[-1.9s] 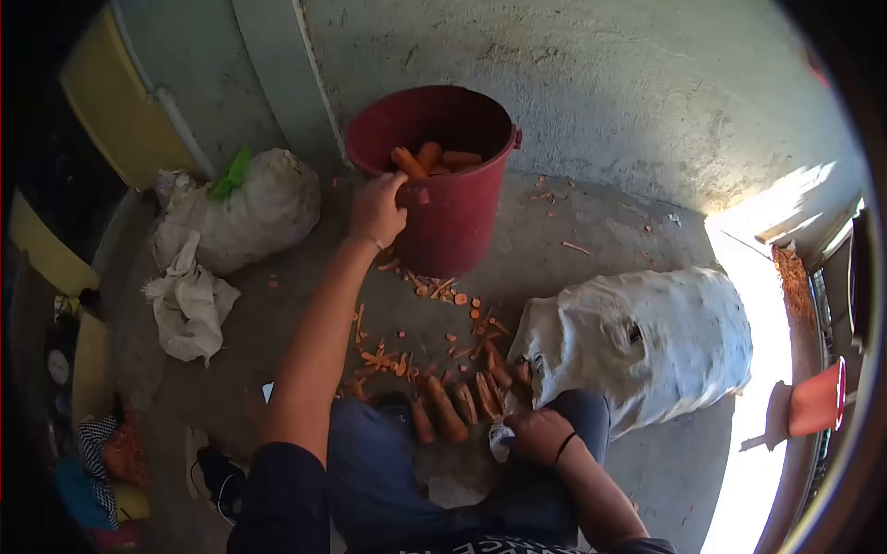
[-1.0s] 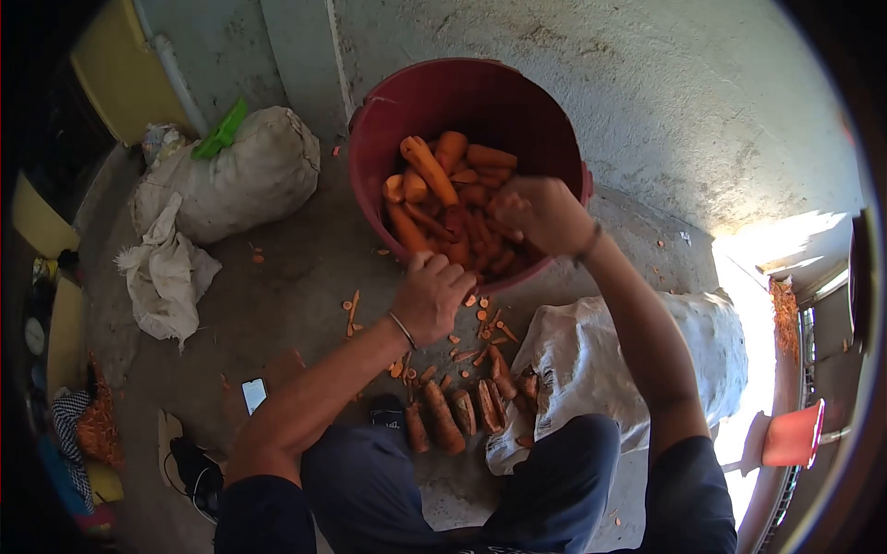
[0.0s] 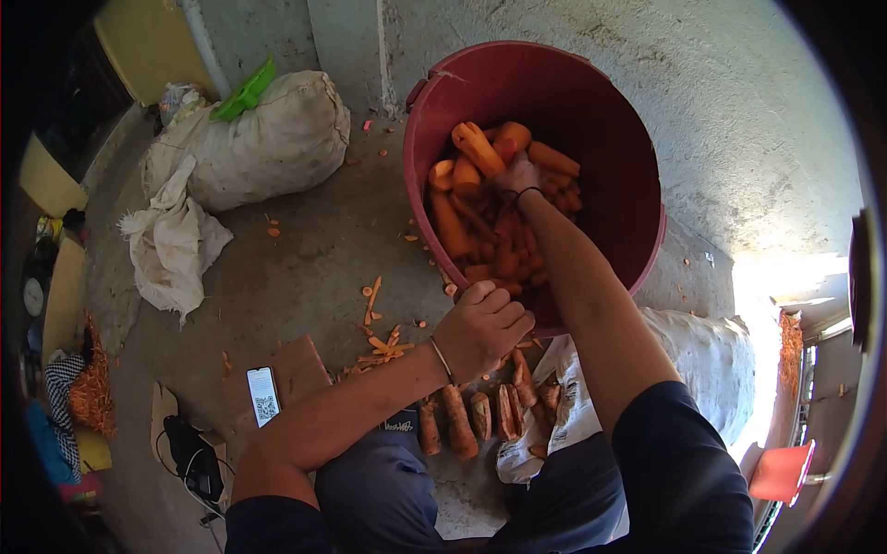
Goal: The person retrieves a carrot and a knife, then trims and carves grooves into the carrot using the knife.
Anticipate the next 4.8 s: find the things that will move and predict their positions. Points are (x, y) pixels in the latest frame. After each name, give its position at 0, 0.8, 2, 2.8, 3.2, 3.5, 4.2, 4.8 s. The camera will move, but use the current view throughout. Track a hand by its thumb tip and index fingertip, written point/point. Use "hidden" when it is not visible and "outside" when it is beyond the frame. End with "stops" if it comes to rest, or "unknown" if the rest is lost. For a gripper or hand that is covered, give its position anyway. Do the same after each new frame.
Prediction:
large dark red plastic bucket: (532, 187) (536, 190) (537, 186) (525, 160) (519, 161) (528, 171) (540, 195) (540, 195)
large peeled cracked carrot: (480, 151) (480, 151) (496, 168) (513, 152) (518, 84) (570, 63) (524, 427) (486, 418)
red-handled knife: hidden hidden hidden hidden (579, 113) (655, 141) (530, 460) (526, 436)
red plastic peeler-grater: hidden hidden hidden (553, 197) (554, 133) (628, 148) (516, 468) (513, 465)
left hand: (509, 333)/(527, 320) (512, 332)/(527, 320) (515, 322)/(532, 307) (526, 241)/(534, 232) (516, 236)/(537, 214) (520, 251)/(541, 208) (518, 384)/(517, 380) (488, 381)/(481, 380)
right hand: (488, 178)/(513, 158) (492, 199)/(511, 186) (497, 207)/(511, 192) (531, 170)/(538, 156) (533, 96)/(544, 93) (603, 74)/(614, 84) (521, 438)/(530, 422) (533, 414)/(543, 409)

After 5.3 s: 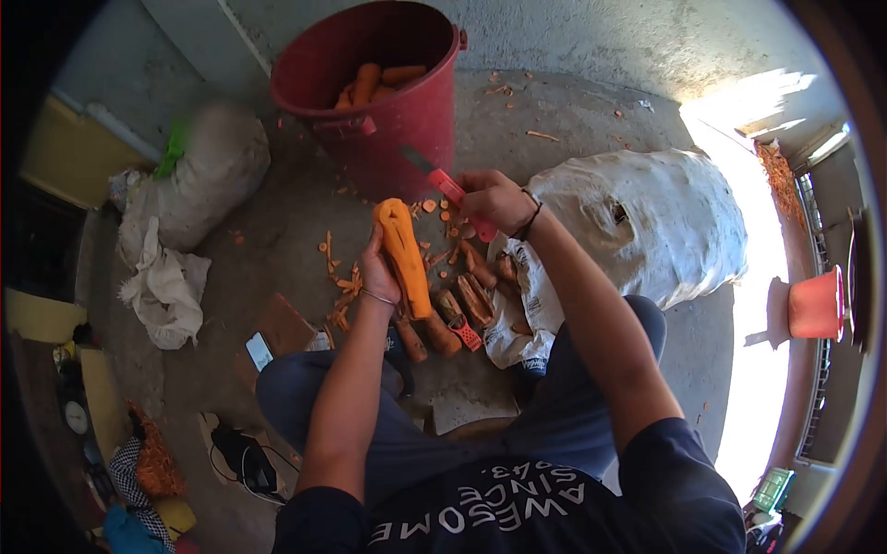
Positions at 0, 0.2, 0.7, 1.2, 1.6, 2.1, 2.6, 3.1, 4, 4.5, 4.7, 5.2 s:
large peeled cracked carrot: (403, 256) (418, 258) (436, 251) (448, 229) (445, 257) (450, 261) (450, 266) (459, 275) (426, 253) (431, 258) (440, 266) (452, 278)
red-handled knife: (443, 184) (462, 176) (487, 173) (520, 153) (521, 148) (461, 228) (465, 220) (499, 179) (444, 265) (446, 254) (456, 230) (498, 175)
left hand: (372, 224)/(402, 220) (395, 216)/(430, 221) (414, 217)/(438, 216) (350, 216)/(413, 209) (418, 238)/(453, 242) (424, 239)/(460, 247) (422, 240)/(457, 249) (436, 250)/(471, 261) (400, 240)/(436, 237) (398, 238)/(443, 244) (410, 246)/(450, 249) (427, 254)/(466, 265)
right hand: (455, 209)/(444, 203) (455, 195)/(466, 196) (468, 207)/(478, 199) (506, 207)/(490, 173) (508, 156)/(508, 163) (471, 239)/(478, 226) (476, 229)/(485, 219) (498, 180)/(509, 192) (454, 273)/(451, 262) (456, 261)/(460, 252) (467, 240)/(472, 229) (494, 184)/(505, 184)

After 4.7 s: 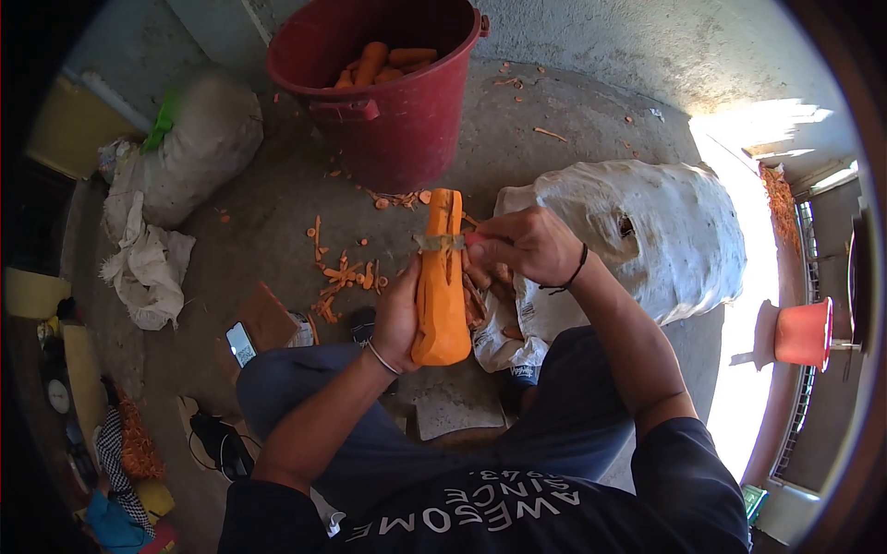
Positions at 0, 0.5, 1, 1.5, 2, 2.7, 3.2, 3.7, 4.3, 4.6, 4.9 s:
large peeled cracked carrot: (442, 280) (455, 293) (454, 297) (395, 222) (361, 261) (379, 273) (378, 273) (384, 271) stops
red-handled knife: (464, 241) (513, 181) (527, 173) (501, 210) (423, 267) (429, 277) (428, 278) (433, 279) (434, 284) stops
left hand: (410, 255)/(455, 261) (429, 266)/(470, 280) (433, 269)/(474, 282) (288, 209)/(368, 185) (280, 206)/(353, 202) (318, 203)/(376, 210) (318, 203)/(375, 209) (320, 204)/(376, 207) (318, 217)/(379, 215) stops
right hand: (476, 255)/(481, 240) (508, 190)/(519, 191) (505, 185)/(530, 177) (478, 213)/(468, 231) (431, 279)/(423, 275) (441, 291)/(435, 275) (441, 294)/(435, 278) (453, 298)/(447, 282) (443, 297)/(439, 285) (447, 298)/(443, 289) (451, 302)/(449, 294)

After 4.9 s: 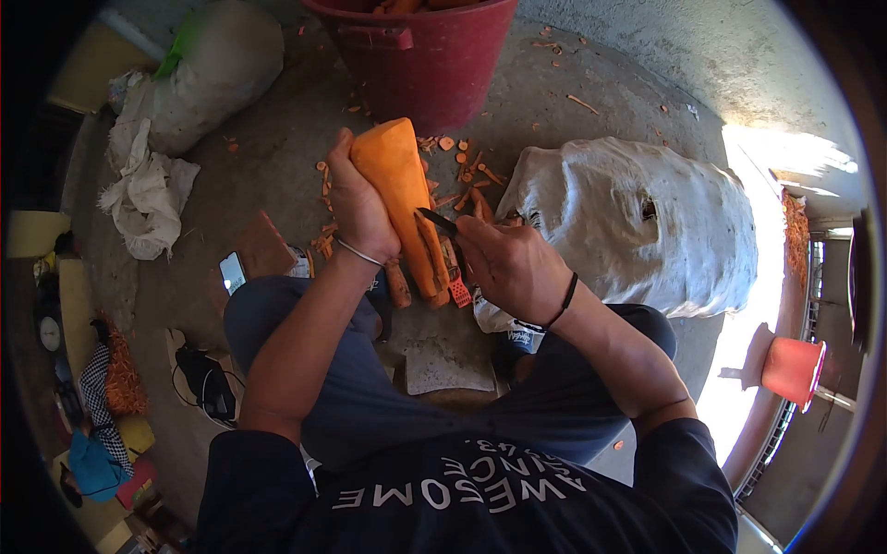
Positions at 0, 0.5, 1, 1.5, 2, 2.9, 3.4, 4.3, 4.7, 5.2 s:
large peeled cracked carrot: (402, 208) (390, 195) (399, 194) (389, 188) (379, 182) (365, 173) (362, 169) (364, 173) (354, 163) (359, 174)
red-handled knife: (455, 230) (449, 236) (459, 236) (454, 236) (454, 240) (455, 245) (456, 237) (449, 249) (451, 233) (453, 258)
left hand: (337, 131)/(407, 142) (315, 133)/(394, 137) (329, 132)/(402, 137) (315, 131)/(385, 129) (293, 134)/(364, 123) (287, 130)/(345, 118) (283, 132)/(330, 115) (286, 128)/(336, 113) (276, 124)/(327, 104) (288, 126)/(334, 103)
right hand: (469, 248)/(468, 239) (464, 252)/(460, 241) (471, 254)/(473, 249) (465, 252)/(462, 240) (465, 267)/(471, 248) (477, 268)/(480, 262) (465, 261)/(461, 238) (457, 268)/(454, 245) (458, 251)/(457, 230) (459, 255)/(436, 231)

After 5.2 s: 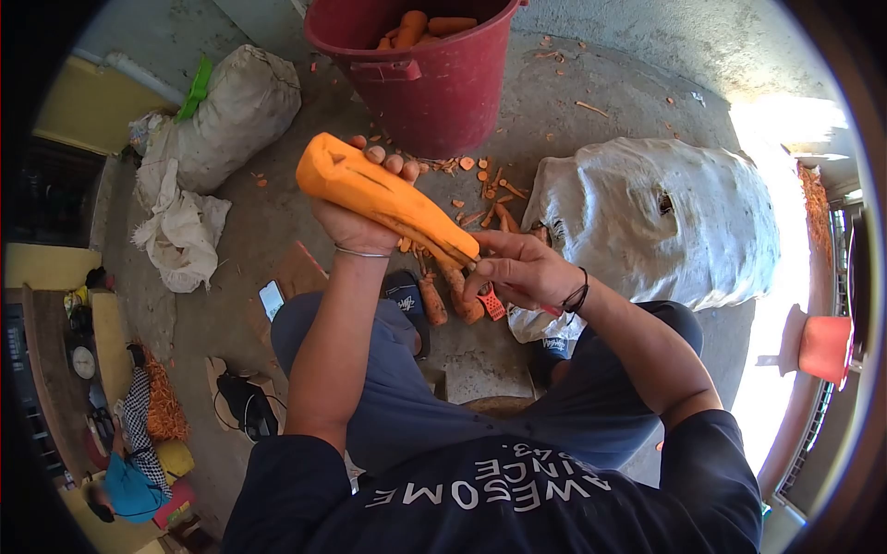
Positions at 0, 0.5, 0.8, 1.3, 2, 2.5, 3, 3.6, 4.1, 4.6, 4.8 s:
large peeled cracked carrot: (385, 198) (428, 198) (438, 205) (441, 170) (506, 194) (512, 203) (516, 212) (518, 217) (517, 220) (521, 226) (524, 228)
red-handled knife: (477, 266) (535, 234) (544, 240) (647, 182) (566, 206) (562, 215) (564, 215) (575, 210) (597, 194) (617, 187) (619, 186)
left hand: (318, 160)/(356, 138) (366, 167)/(382, 151) (364, 165)/(386, 168) (362, 150)/(398, 153) (455, 189)/(494, 196) (457, 198)/(497, 203) (464, 204)/(499, 210) (469, 209)/(503, 216) (464, 211)/(504, 221) (468, 219)/(505, 226) (471, 221)/(507, 226)
right hand: (481, 262)/(460, 244) (533, 240)/(508, 197) (547, 245)/(513, 214) (656, 192)/(605, 173) (563, 220)/(588, 211) (560, 227)/(585, 223) (561, 228)/(586, 221) (569, 225)/(581, 203) (588, 207)/(611, 200) (606, 198)/(626, 194) (609, 198)/(625, 193)

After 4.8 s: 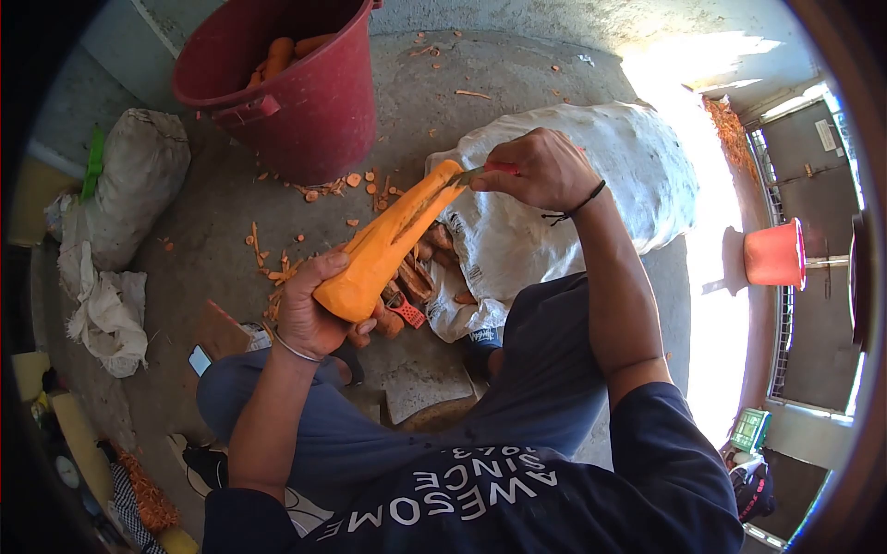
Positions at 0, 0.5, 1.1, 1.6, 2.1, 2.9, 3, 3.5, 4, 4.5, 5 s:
large peeled cracked carrot: (389, 241) (382, 232) (403, 236) (368, 235) (360, 228) (369, 233) (369, 234) (380, 241) (383, 247) (388, 254) (391, 261)
red-handled knife: (486, 169) (493, 143) (456, 173) (468, 157) (423, 224) (425, 236) (425, 234) (434, 230) (438, 226) (449, 212) (466, 189)
left hand: (330, 251)/(376, 242) (349, 258)/(383, 230) (403, 289)/(398, 223) (343, 263)/(374, 226) (328, 230)/(373, 224) (335, 241)/(381, 243) (335, 241)/(381, 244) (341, 247)/(391, 247) (350, 250)/(396, 256) (355, 255)/(402, 265) (355, 262)/(405, 270)
right hand: (476, 185)/(497, 173) (468, 151)/(489, 157) (423, 194)/(422, 196) (451, 170)/(449, 162) (425, 239)/(436, 220) (426, 252)/(441, 236) (426, 252)/(440, 234) (431, 250)/(449, 231) (436, 241)/(456, 227) (446, 231)/(465, 218) (463, 205)/(480, 194)

